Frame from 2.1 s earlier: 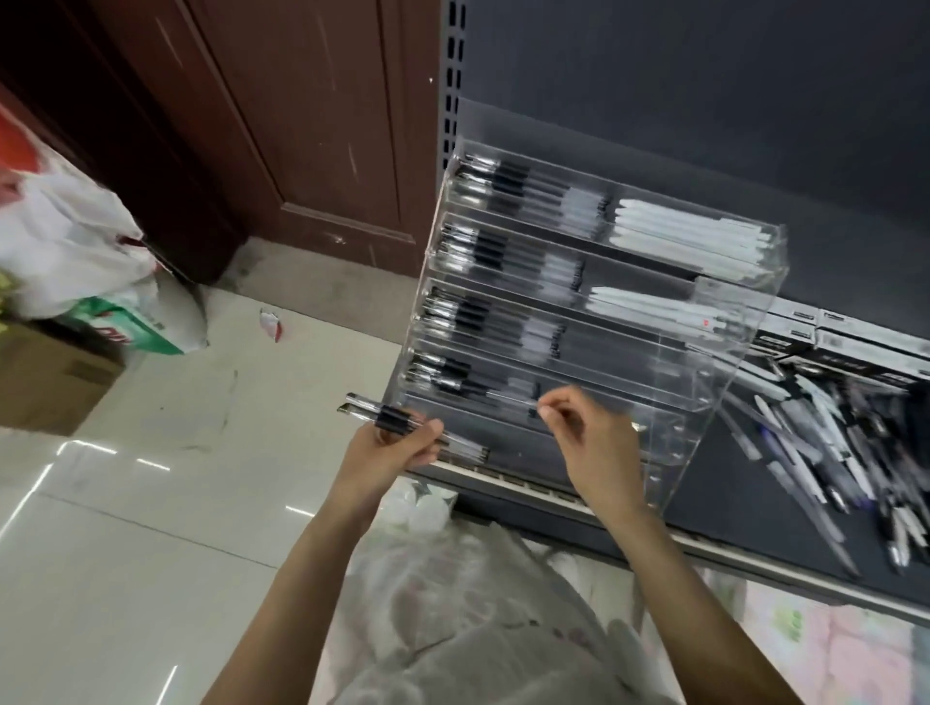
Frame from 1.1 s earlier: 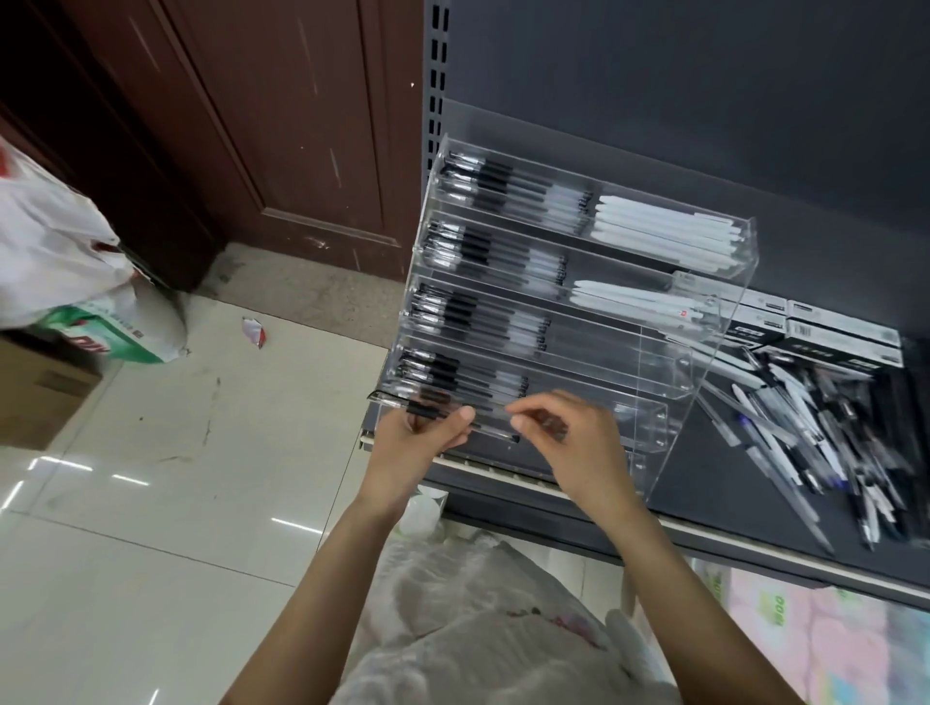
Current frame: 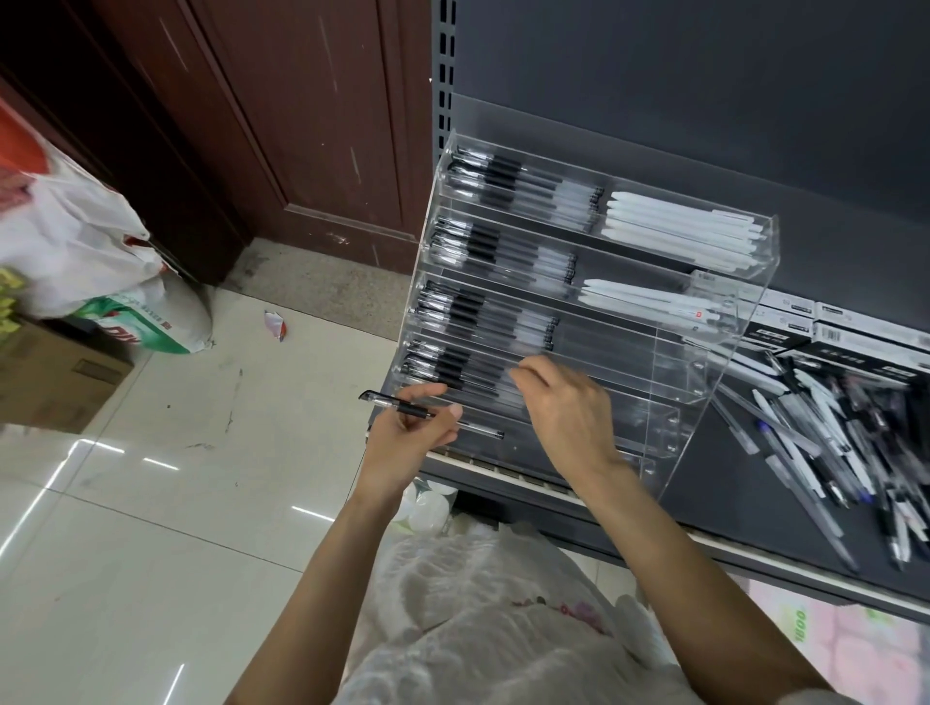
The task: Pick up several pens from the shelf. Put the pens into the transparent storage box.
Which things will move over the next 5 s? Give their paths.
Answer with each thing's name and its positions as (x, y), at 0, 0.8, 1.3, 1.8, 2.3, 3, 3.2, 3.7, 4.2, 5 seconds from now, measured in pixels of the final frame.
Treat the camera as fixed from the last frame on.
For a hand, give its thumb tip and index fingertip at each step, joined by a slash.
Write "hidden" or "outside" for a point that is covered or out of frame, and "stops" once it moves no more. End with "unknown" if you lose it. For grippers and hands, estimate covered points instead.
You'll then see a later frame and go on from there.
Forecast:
clear pen with black grip: (432, 416) (503, 446) (456, 452) (450, 447) stops
bunch of frosted translucent pens: (796, 488) (796, 488) (796, 488) (796, 488) (796, 488) (803, 434) (873, 426) (888, 430) (880, 456) (873, 471)
left hand: (457, 406)/(449, 387) (405, 414)/(406, 428) (447, 460)/(445, 443) (529, 450)/(536, 438) (740, 471)/(776, 439) (748, 407)/(747, 402) (831, 397)/(841, 404) (896, 427)/(883, 416) (879, 442)/(902, 433) (877, 455)/(894, 450)
right hand: (530, 395)/(517, 377) (537, 462)/(529, 449) (486, 452)/(470, 444) (585, 473)/(571, 453) (834, 554)/(843, 530) (833, 520)/(833, 512) (902, 465)/(882, 484) (898, 464)/(860, 454) (929, 503)/(873, 503) (884, 500)/(900, 490)

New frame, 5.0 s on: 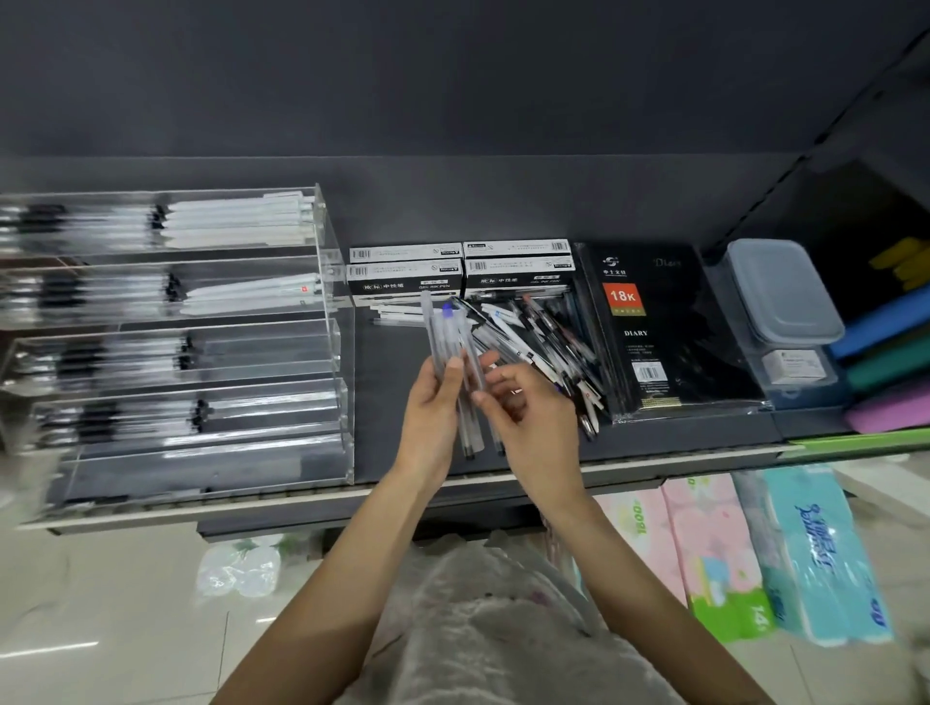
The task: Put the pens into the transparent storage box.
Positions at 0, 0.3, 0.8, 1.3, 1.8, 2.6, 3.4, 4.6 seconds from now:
bunch of frosted translucent pens: (459, 371) (458, 363) (489, 362) (462, 335) (454, 337) (453, 363) (275, 416) (149, 459)
left hand: (458, 356)/(475, 347) (465, 362)/(478, 363) (489, 371)/(508, 367) (468, 326)/(495, 323) (467, 320)/(491, 327) (495, 353)/(514, 339) (147, 392)/(175, 358) (81, 452)/(101, 477)
right hand: (474, 391)/(484, 378) (499, 357)/(504, 359) (524, 291)/(519, 285) (561, 360)/(568, 353) (499, 389)/(496, 394) (520, 368)/(508, 367) (331, 408)/(323, 399) (292, 398)/(287, 395)

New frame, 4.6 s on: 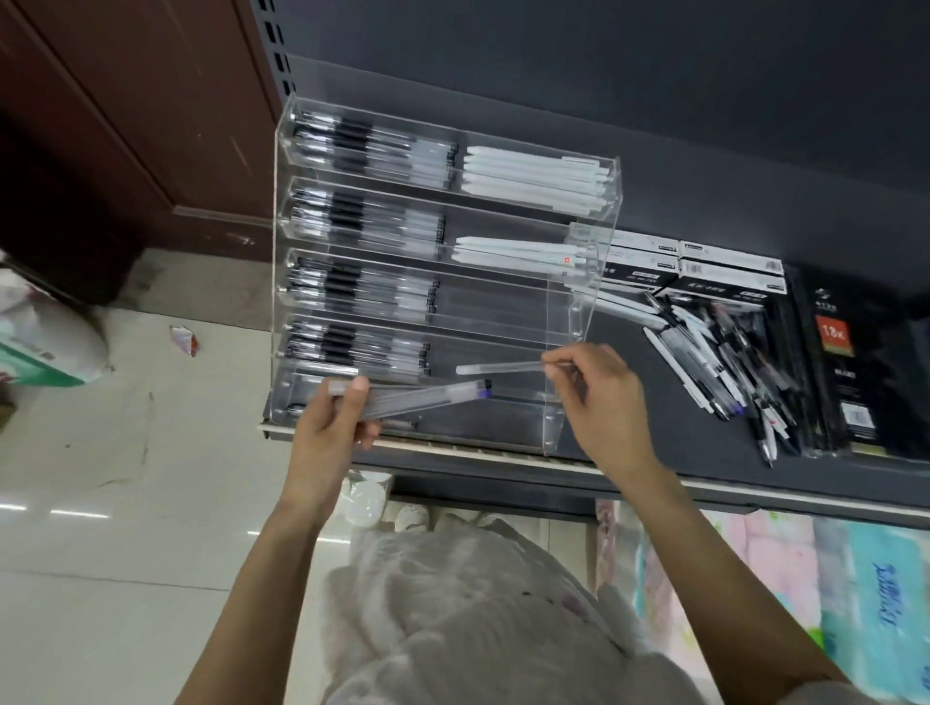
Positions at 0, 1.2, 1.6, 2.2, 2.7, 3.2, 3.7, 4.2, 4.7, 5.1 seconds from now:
bunch of frosted translucent pens: (416, 395) (451, 407) (443, 410) (456, 407) (441, 396) (499, 369) (499, 361) (486, 365) (489, 366) (498, 370)
left hand: (363, 375)/(369, 402) (413, 381)/(419, 391) (404, 381)/(409, 395) (432, 393)/(432, 383) (412, 397)/(415, 376) (472, 366)/(468, 341) (447, 374)/(440, 365) (438, 377)/(443, 366) (448, 370)/(439, 378) (487, 373)/(483, 374)
right hand: (550, 367)/(548, 363) (539, 366)/(521, 360) (524, 374)/(510, 375) (534, 365)/(524, 359) (499, 379)/(489, 370) (538, 377)/(538, 369) (566, 387)/(542, 391) (550, 381)/(524, 382) (556, 416)/(526, 392) (548, 419)/(533, 402)

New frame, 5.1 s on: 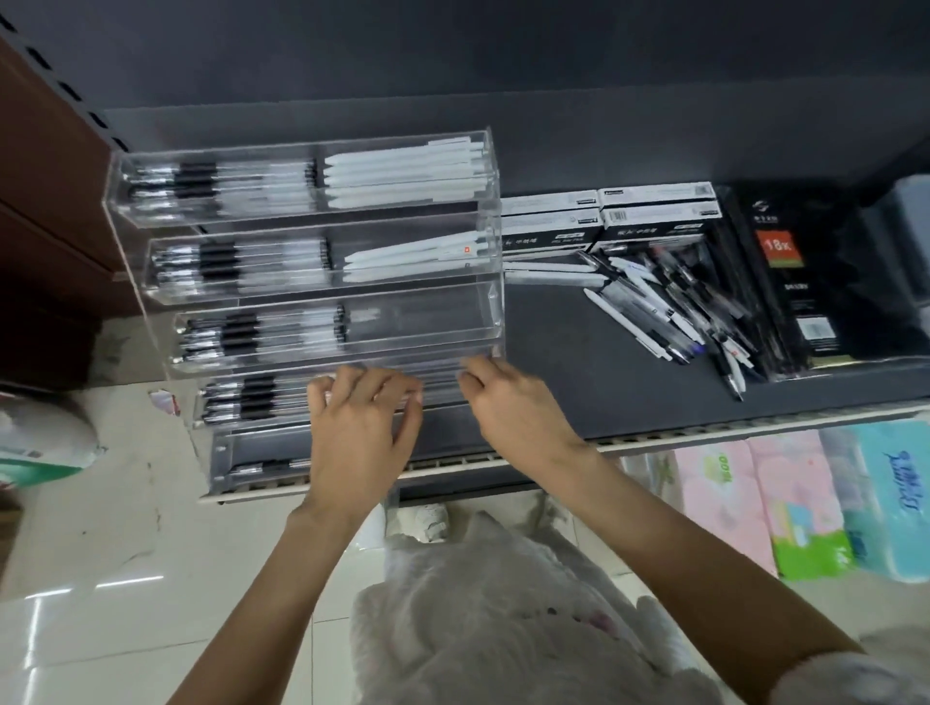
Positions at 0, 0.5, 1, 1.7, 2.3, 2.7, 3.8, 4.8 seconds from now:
white retractable pen: (628, 324) (628, 324) (634, 332) (662, 312) (686, 350) (655, 374) (616, 299) (651, 323)
frosted translucent pen: hidden (686, 321) (685, 316) (683, 309) (705, 333) (673, 357) (632, 274) (656, 352)
frosted pen with blue end: (657, 314) (657, 314) (668, 312) (684, 309) (699, 335) (675, 356) (627, 281) (653, 367)
clear pen with black grip: hidden hidden hidden (669, 304) (685, 320) (655, 341) (602, 285) (636, 332)
left hand: (410, 391)/(411, 390) (657, 337)/(670, 307) (621, 337)/(645, 310) (651, 329)/(648, 334) (724, 332)/(744, 337) (692, 363)/(716, 357) (639, 274)/(667, 249) (665, 357)/(688, 360)
right hand: (495, 416)/(475, 402) (757, 371)/(737, 349) (687, 388)/(679, 349) (763, 316)/(760, 290) (716, 270)/(698, 251) (682, 295)/(664, 270) (675, 335)/(683, 339) (673, 240)/(673, 234)

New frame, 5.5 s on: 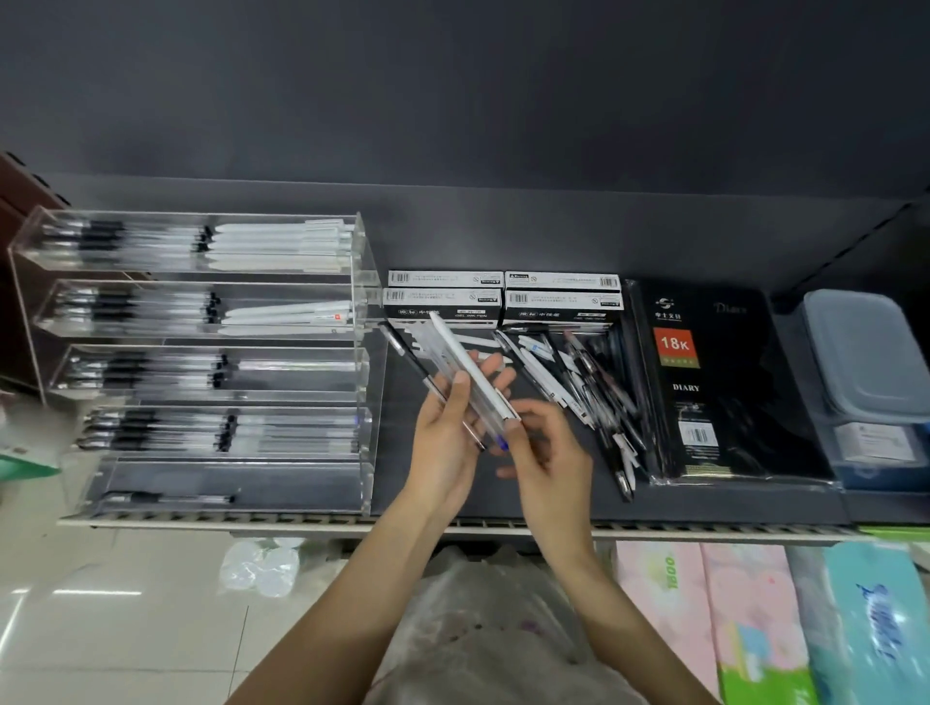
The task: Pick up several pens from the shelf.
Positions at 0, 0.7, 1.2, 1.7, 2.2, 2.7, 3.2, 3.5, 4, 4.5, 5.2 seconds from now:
white retractable pen: (471, 369) (335, 406) (299, 293) (304, 299) (286, 300) stops
frosted translucent pen: (455, 381) (323, 419) (163, 376) (181, 358) (151, 361) (294, 431) (299, 427) (289, 434) stops
frosted pen with blue end: (459, 390) (329, 423) (179, 383) (198, 365) (173, 374) (122, 409) (145, 436) (164, 431) (295, 428) (314, 424) (293, 428)
clear pen with black grip: (432, 387) (303, 440) (129, 398) (147, 378) (122, 386) (76, 421) (97, 451) (114, 448) (108, 460) (121, 464) (163, 470)
left hand: (465, 372)/(485, 355) (331, 419)/(355, 394) (150, 381)/(174, 369) (165, 363)/(197, 348) (136, 366)/(184, 351) (101, 403)/(121, 398) (117, 433)/(145, 428) (131, 429)/(165, 418) (123, 437)/(163, 449) (154, 445)/(183, 453) (90, 504)/(114, 518)
right hand: (509, 423)/(506, 407) (385, 430)/(380, 432) (318, 280)/(319, 273) (368, 332)/(339, 320) (158, 400)/(163, 381) (337, 467)/(320, 457) (361, 469)/(326, 463) (193, 444)/(202, 435) (314, 443)/(308, 432) (372, 491)/(331, 490) (219, 485)/(209, 481)

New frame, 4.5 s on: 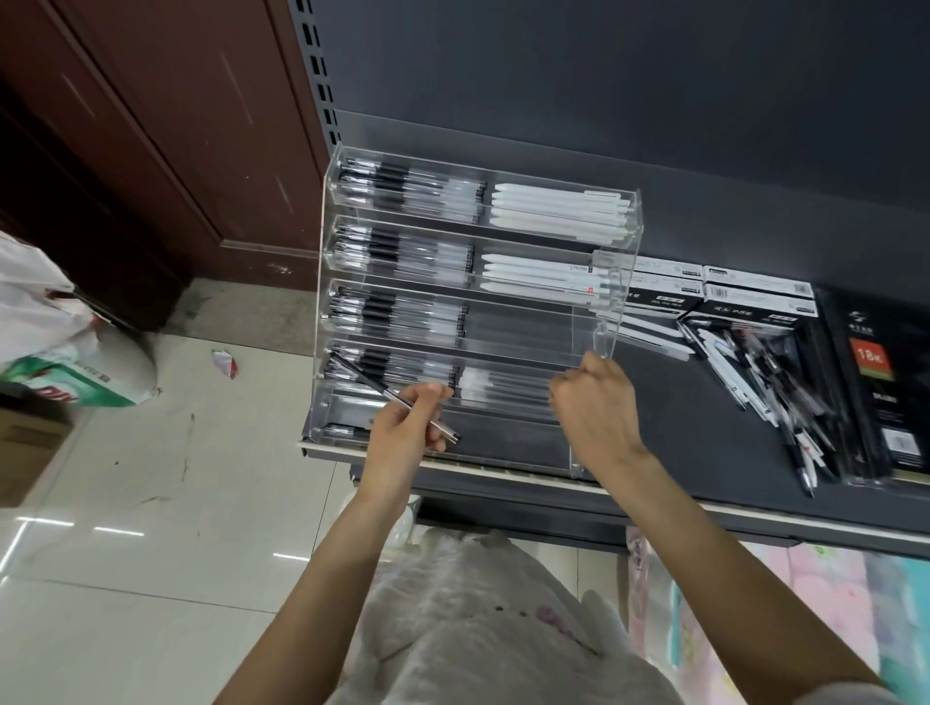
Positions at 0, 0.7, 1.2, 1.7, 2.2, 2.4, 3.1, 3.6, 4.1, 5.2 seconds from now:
clear pen with black grip: (394, 397) (438, 407) (399, 430) (401, 427) (399, 435) (400, 435) (385, 433) stops
bunch of white pens: (650, 336) (650, 336) (650, 336) (650, 336) (650, 336) (650, 336) (650, 336) (650, 336) (643, 339) (860, 425)
left hand: (436, 383)/(456, 394) (398, 428)/(386, 446) (372, 439)/(378, 433) (370, 435)/(384, 418) (375, 434)/(387, 421) (380, 429)/(392, 414) (584, 440)/(605, 428) (660, 396)/(666, 364) (641, 346)/(650, 317) (879, 411)/(895, 404)
right hand: (603, 454)/(581, 448) (498, 428)/(494, 423) (434, 427)/(426, 422) (440, 425)/(433, 422) (436, 430)/(427, 424) (442, 432)/(434, 426) (630, 466)/(615, 452) (779, 459)/(763, 438) (744, 387)/(739, 361) (884, 378)/(870, 353)

